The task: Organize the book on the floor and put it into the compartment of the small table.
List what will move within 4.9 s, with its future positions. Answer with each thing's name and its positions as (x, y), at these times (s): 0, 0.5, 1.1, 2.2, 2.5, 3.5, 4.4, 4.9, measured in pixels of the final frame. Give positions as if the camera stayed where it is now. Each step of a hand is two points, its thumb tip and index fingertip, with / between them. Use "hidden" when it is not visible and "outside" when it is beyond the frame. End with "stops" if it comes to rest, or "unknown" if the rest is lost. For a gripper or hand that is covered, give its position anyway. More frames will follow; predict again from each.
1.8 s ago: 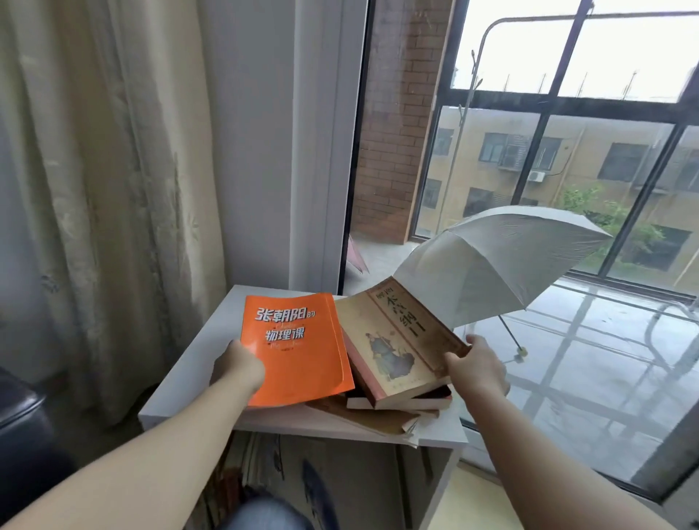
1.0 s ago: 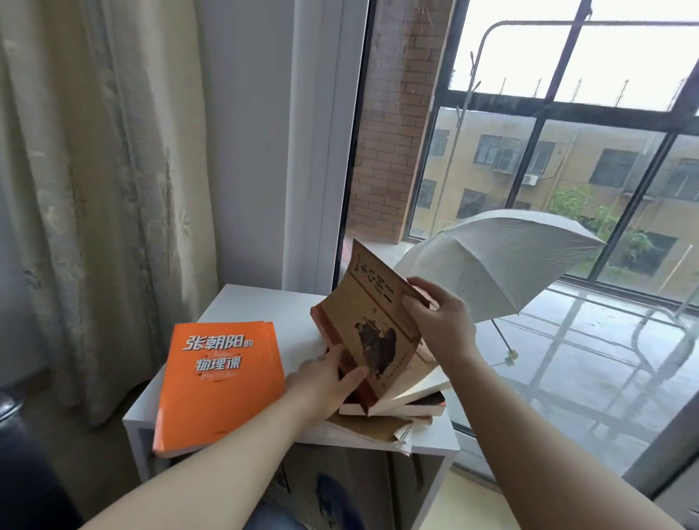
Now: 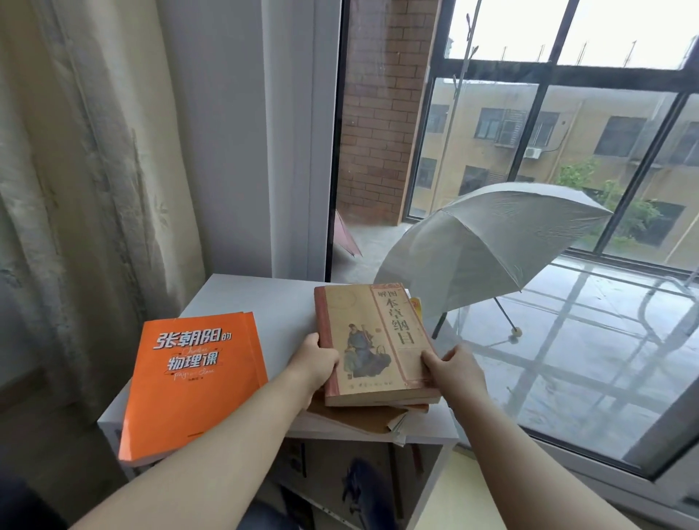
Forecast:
orange book jacket: (197, 378) (197, 378) (197, 378) (193, 379) (193, 375) (231, 361) (272, 261) (374, 361)
thick tan illustrated book: (374, 341) (379, 346) (395, 361) (388, 366) (388, 366) (388, 366) (388, 366) (381, 426)
black book with equations: hidden hidden (326, 342) (345, 354) (349, 352) (306, 371) (311, 371) (394, 436)
left hand: (333, 353)/(337, 337) (339, 344)/(346, 349) (316, 332)/(318, 332) (265, 395)/(259, 363) (267, 400)/(247, 372) (210, 350)/(199, 349) (270, 302)/(254, 273) (354, 354)/(341, 354)
right hand: (422, 347)/(434, 360) (417, 355)/(424, 366) (427, 371)/(428, 386) (361, 353)/(383, 340) (362, 364)/(389, 352) (327, 362)/(338, 365) (320, 289)/(348, 262) (395, 368)/(408, 366)

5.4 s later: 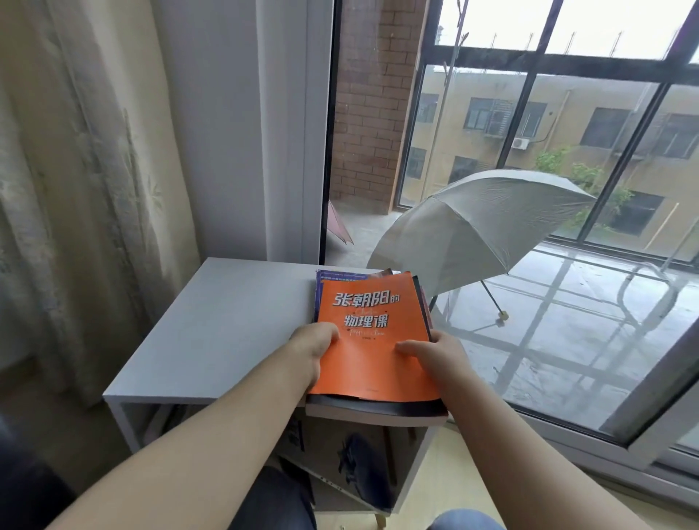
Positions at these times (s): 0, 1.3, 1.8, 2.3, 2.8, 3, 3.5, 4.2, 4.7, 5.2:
orange book jacket: (371, 337) (360, 324) (347, 469) (329, 527) (309, 468) (327, 458) (349, 446) (396, 440) (392, 431) (386, 423)
thick tan illustrated book: (377, 416) (362, 233) (339, 380) (306, 439) outside (297, 512) (322, 461) (366, 475) (360, 467) (356, 451)
black book with equations: (393, 404) (345, 233) (336, 383) (308, 454) hidden hidden hidden hidden hidden hidden
gray book with blue picture: (349, 457) (349, 457) (349, 457) (349, 457) (349, 457) (343, 451) (331, 438) (318, 426) (307, 426) (299, 437)
left hand: (339, 337)/(343, 337) (347, 316)/(310, 280) (313, 496)/(304, 414) (296, 526)/(288, 486) (293, 460)/(270, 464) (296, 447)/(288, 460) (282, 443)/(294, 453) (289, 416)/(295, 424) (283, 424)/(287, 426) (256, 426)/(250, 425)
right hand: (393, 340)/(402, 333) (379, 325)/(404, 282) (372, 472)/(377, 400) (336, 506)/(339, 453) outside/(315, 458) outside/(330, 456) (340, 468)/(352, 432) (381, 460)/(394, 441) (375, 450)/(388, 430) (372, 428)/(382, 409)

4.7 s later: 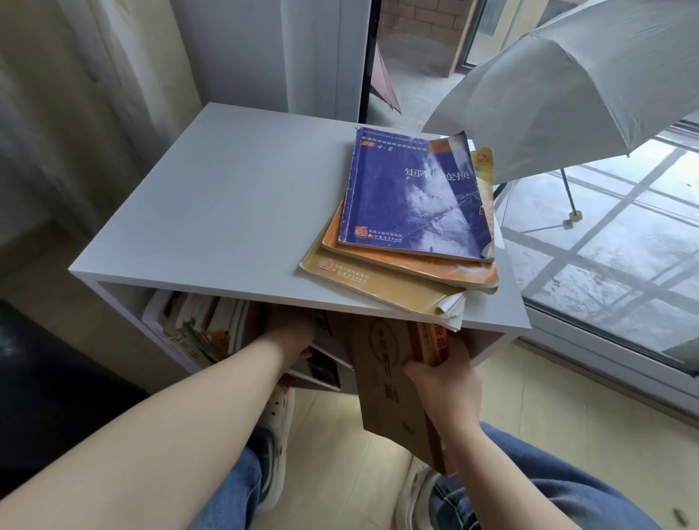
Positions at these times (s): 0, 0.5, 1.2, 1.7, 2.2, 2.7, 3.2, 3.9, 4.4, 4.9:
orange book jacket: (435, 344) (430, 334) (355, 354) (364, 353) (363, 359) (377, 362) (363, 350) (371, 352) (378, 353) (368, 346)
thick tan illustrated book: (393, 382) (393, 367) (308, 352) (323, 371) (331, 386) (350, 385) (332, 379) (339, 384) (320, 371) (320, 371)
gray book with blue picture: (330, 339) (309, 366) hidden hidden hidden hidden hidden hidden hidden hidden
left hand: (304, 318)/(309, 321) (270, 321)/(265, 318) (275, 331)/(266, 300) (321, 364)/(327, 314) (326, 337)/(330, 350) (354, 318)/(336, 326) (343, 316)/(326, 312) (341, 420)/(347, 323) (310, 376)/(297, 312) (313, 353)/(312, 336)
right hand: (411, 362)/(429, 342) (410, 338)/(426, 318) (321, 387)/(336, 351) (338, 388)/(347, 345) (339, 400)/(347, 347) (368, 413)/(370, 356) (338, 394)/(354, 340) (347, 379)/(354, 341) (315, 361)/(309, 335) (328, 367)/(334, 321)

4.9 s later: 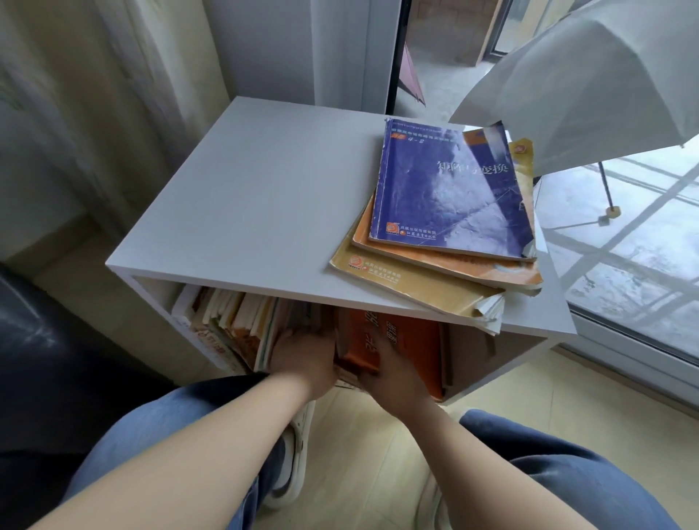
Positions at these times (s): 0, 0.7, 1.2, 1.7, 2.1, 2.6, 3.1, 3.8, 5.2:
orange book jacket: (395, 344) (403, 358) stops
thick tan illustrated book: (347, 369) (370, 431) stops
blue-purple textbook: (450, 189) (450, 189) (451, 184) (467, 202) (572, 137) (461, 206) (494, 206) (478, 210) outside
orange-yellow English textbook: (448, 264) (448, 264) (448, 264) (448, 264) (448, 264) (388, 188) (412, 190) (404, 199) (389, 65)
worn ochre textbook: (417, 284) (417, 284) (417, 284) (417, 284) (417, 284) (417, 284) (422, 278) outside (475, 154)
left hand: (340, 350)/(339, 332) (364, 234)/(366, 225) (404, 212)/(380, 196) (371, 201)/(367, 190) (379, 230)/(378, 203) (358, 187)/(349, 189) (353, 265)/(334, 226) (181, 2)/outside (377, 205)/(361, 190)
right hand: (355, 365)/(361, 318) (474, 273)/(462, 255) (476, 221)/(512, 215) (546, 229)/(551, 240) (677, 184)/outside (498, 260)/(517, 262) (541, 258)/(526, 253) (521, 256)/(522, 258) (507, 267)/(529, 224)

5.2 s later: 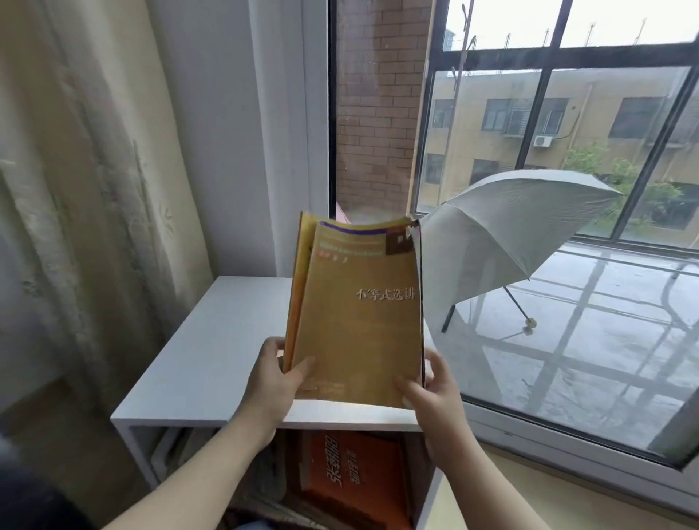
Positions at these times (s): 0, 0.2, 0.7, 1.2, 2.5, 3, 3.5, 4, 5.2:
thick tan illustrated book: (306, 497) (306, 497) (306, 497) (306, 497) (306, 497) (306, 497) (306, 497) hidden (340, 501)
blue-purple textbook: (360, 228) (344, 179) (425, 295) (430, 316) hidden hidden hidden hidden hidden
orange-yellow English textbook: (300, 290) (338, 166) (336, 232) (339, 249) (259, 482) (263, 449) (235, 447) (289, 447) (384, 459)
worn ochre textbook: (358, 317) (356, 282) (337, 327) (337, 328) outside (334, 517) (324, 466) (335, 470) (369, 462)
left hand: (311, 350)/(300, 342) (310, 308)/(297, 290) (312, 289)/(294, 271) (302, 335)/(292, 313) (276, 528)/(272, 513) (298, 472)/(294, 476) (281, 447)/(278, 455) (319, 452)/(316, 464) (339, 456)/(293, 450)
right hand: (396, 380)/(397, 352) (382, 328)/(395, 307) (367, 314)/(381, 294) (366, 363)/(366, 347) outside (372, 520)/outside (393, 465)/(400, 449) (335, 526)/(347, 458) (376, 467)/(378, 449)

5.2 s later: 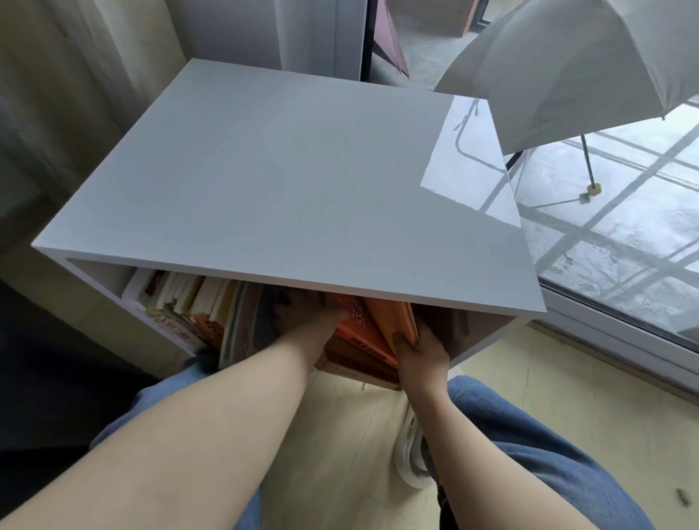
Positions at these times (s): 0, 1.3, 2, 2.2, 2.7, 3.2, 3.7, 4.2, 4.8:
orange book jacket: (358, 328) (319, 343) (343, 351) (342, 348) (344, 346) (338, 339) stops
thick tan illustrated book: (355, 366) (321, 365) (337, 364) (336, 361) (329, 357) (297, 329) stops
orange-yellow English textbook: (406, 322) (323, 320) (354, 353) (351, 345) (359, 346) (360, 340) stops
worn ochre textbook: (388, 322) (370, 328) (370, 331) (370, 331) (371, 329) stops
left hand: (354, 313)/(302, 299) (305, 366)/(309, 308) (326, 335)/(324, 300) (329, 330)/(325, 308) (304, 356)/(311, 317) (293, 359)/(286, 352) (291, 345)/(291, 360) (303, 337)/(301, 360) (306, 340)/(311, 364)
right hand: (398, 331)/(401, 311) (345, 382)/(366, 339) (377, 362)/(383, 357) (374, 356)/(380, 350) (377, 358)/(372, 352) (331, 361)/(334, 354) (343, 358)/(346, 356) (350, 363)/(348, 358) (342, 359)/(340, 363)

